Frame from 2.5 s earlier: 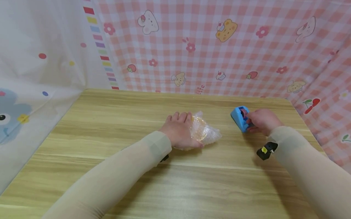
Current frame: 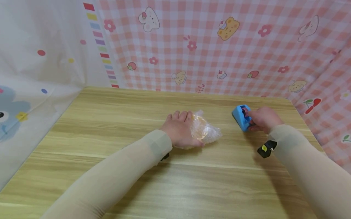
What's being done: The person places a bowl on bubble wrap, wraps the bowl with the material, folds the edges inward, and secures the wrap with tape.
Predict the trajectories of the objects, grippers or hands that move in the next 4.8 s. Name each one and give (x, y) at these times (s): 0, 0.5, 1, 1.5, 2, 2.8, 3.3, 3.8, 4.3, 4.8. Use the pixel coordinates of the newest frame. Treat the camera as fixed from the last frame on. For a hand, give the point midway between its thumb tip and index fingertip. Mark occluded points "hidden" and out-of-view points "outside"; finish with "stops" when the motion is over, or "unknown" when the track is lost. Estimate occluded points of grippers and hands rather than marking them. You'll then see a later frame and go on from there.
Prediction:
right hand: (244, 118) (245, 117) (245, 116) (243, 120) (243, 120) (243, 122) (243, 125) stops

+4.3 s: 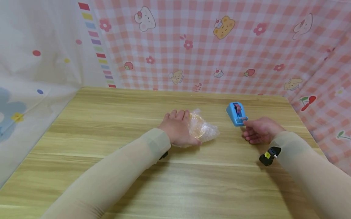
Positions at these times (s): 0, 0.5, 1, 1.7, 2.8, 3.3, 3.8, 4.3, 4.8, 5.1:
right hand: (239, 126) (239, 125) (239, 125) (240, 127) (214, 125) (210, 123) (198, 121) (195, 122) (194, 123) (194, 125)

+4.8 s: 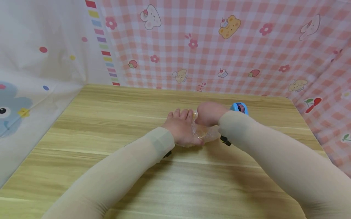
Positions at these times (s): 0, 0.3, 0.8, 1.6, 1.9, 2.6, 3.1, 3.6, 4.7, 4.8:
right hand: (197, 123) (198, 124) (198, 124) (201, 122) (204, 122) (208, 120) (207, 122) (208, 122) (214, 122) (214, 122)

